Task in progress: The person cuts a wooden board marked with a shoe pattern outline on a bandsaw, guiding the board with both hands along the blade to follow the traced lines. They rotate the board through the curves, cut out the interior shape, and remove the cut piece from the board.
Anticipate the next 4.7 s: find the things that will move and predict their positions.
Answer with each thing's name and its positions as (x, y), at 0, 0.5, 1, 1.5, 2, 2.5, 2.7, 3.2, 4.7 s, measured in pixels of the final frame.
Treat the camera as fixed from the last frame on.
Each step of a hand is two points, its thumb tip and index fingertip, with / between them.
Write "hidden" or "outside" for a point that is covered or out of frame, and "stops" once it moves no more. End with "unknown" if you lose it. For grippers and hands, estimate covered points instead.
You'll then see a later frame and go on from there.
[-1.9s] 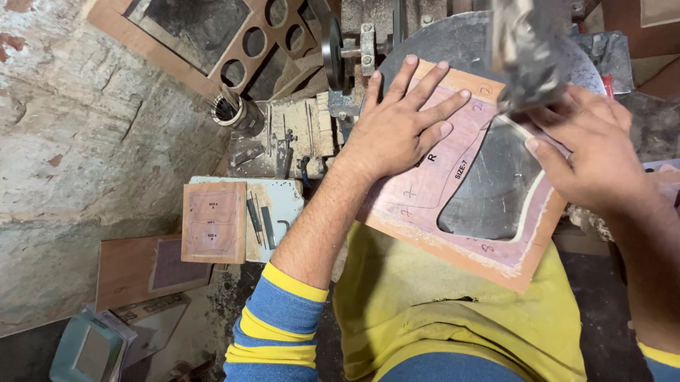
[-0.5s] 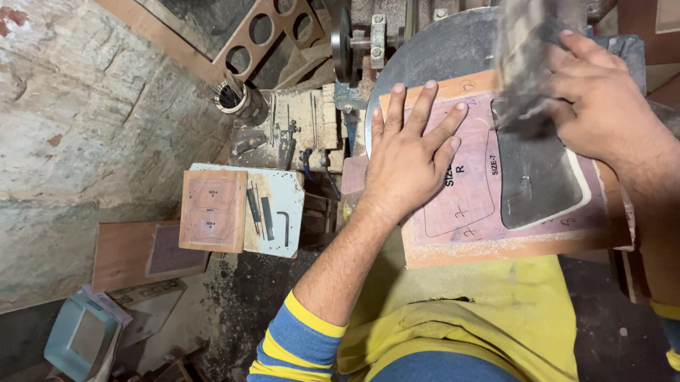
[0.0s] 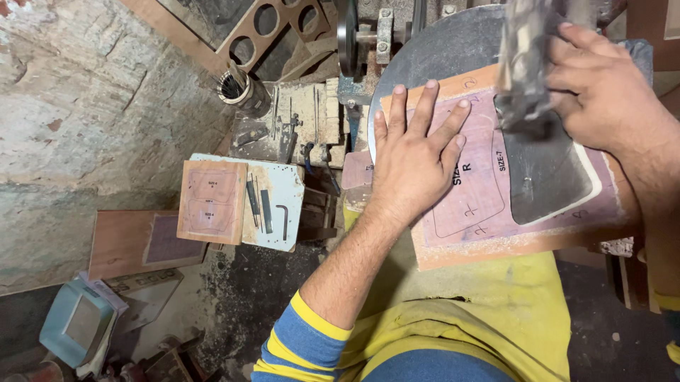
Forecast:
wooden board with pink size-7 shoe pattern: (507, 161) (507, 157) (508, 150) (509, 143) (510, 140) (512, 132) (512, 129) (512, 124) (515, 111)
left hand: (460, 142)/(467, 107) (459, 136)/(464, 102) (461, 129)/(466, 95) (463, 122)/(467, 89) (465, 114)/(471, 81) (466, 108)/(477, 72) (467, 104)/(479, 70) (469, 94)/(479, 64) (454, 158)/(462, 118)
right hand: (560, 100)/(537, 76) (561, 89)/(538, 80) (552, 81)/(535, 68) (552, 75)/(536, 60) (559, 67)/(551, 54) (566, 70)/(565, 49) (575, 68)/(572, 56) (564, 68)/(565, 50) (579, 59)/(574, 40)

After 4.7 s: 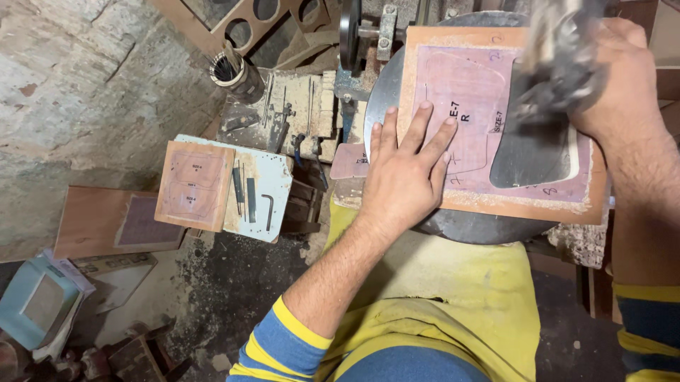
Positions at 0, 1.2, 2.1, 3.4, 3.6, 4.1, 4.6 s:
wooden board with pink size-7 shoe pattern: (504, 122) (512, 110) (511, 106) (494, 97) (491, 96) (476, 96) (456, 103)
left hand: (442, 162)/(454, 123) (449, 141)/(462, 105) (449, 134)/(463, 98) (436, 140)/(443, 107) (435, 144)/(442, 108) (432, 159)/(437, 123) (431, 176)/(436, 142)
right hand: (567, 78)/(564, 59) (573, 78)/(576, 53) (581, 58)/(590, 29) (506, 184)/(523, 163) (506, 182)/(523, 159) (521, 163)/(528, 142) (532, 152)/(534, 130)

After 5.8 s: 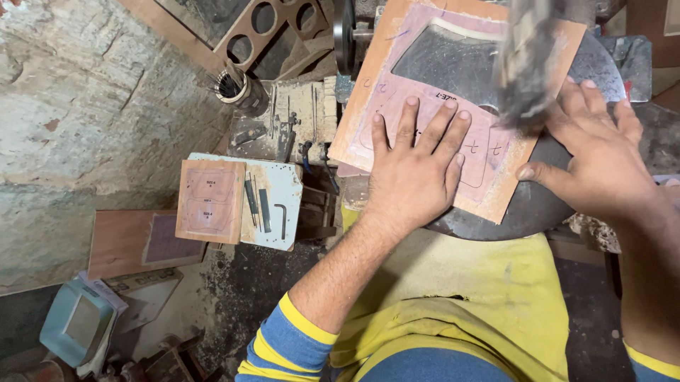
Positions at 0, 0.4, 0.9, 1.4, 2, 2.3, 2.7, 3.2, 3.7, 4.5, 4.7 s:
wooden board with pink size-7 shoe pattern: (454, 95) (453, 92) (454, 86) (455, 78) (457, 70) (456, 66) (455, 61) (452, 57) (455, 49) (438, 54) (427, 59)
left hand: (455, 163)/(462, 115) (458, 157)/(463, 111) (460, 152)/(465, 105) (462, 143)/(466, 97) (465, 137)/(467, 89) (466, 135)/(468, 86) (466, 129)/(468, 81) (467, 122)/(467, 73) (473, 113)/(473, 65) (465, 114)/(457, 67) (460, 118)/(466, 76)
right hand: (522, 179)/(545, 102) (523, 173)/(540, 112) (528, 163)/(552, 89) (527, 156)/(550, 95) (533, 146)/(547, 80) (542, 141)/(539, 111) (540, 133)/(552, 64) (542, 134)/(536, 100) (555, 114)/(552, 76) (509, 148)/(520, 115) (506, 147)/(511, 122)

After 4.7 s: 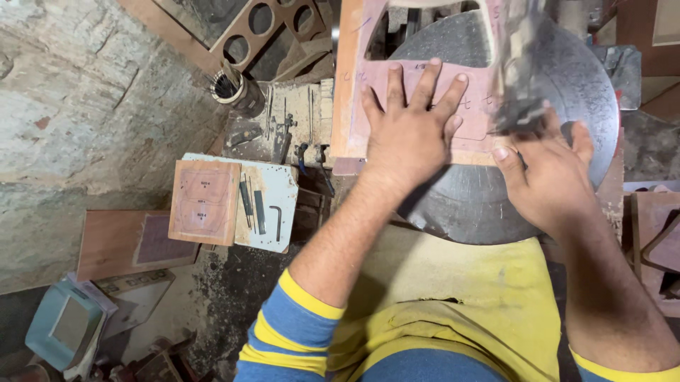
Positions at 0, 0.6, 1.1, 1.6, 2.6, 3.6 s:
wooden board with pink size-7 shoe pattern: (423, 64) (411, 82) (404, 94) (391, 124) (398, 179) (415, 196)
left hand: (455, 123)/(461, 82) (448, 127)/(464, 89) (448, 131)/(457, 92) (439, 148)/(441, 106) (451, 150)/(469, 112) (456, 160)/(459, 114)
right hand: (500, 151)/(505, 127) (504, 142)/(502, 127) (454, 175)/(511, 119) (467, 177)/(509, 117) (494, 177)/(498, 128) (513, 168)/(500, 111)

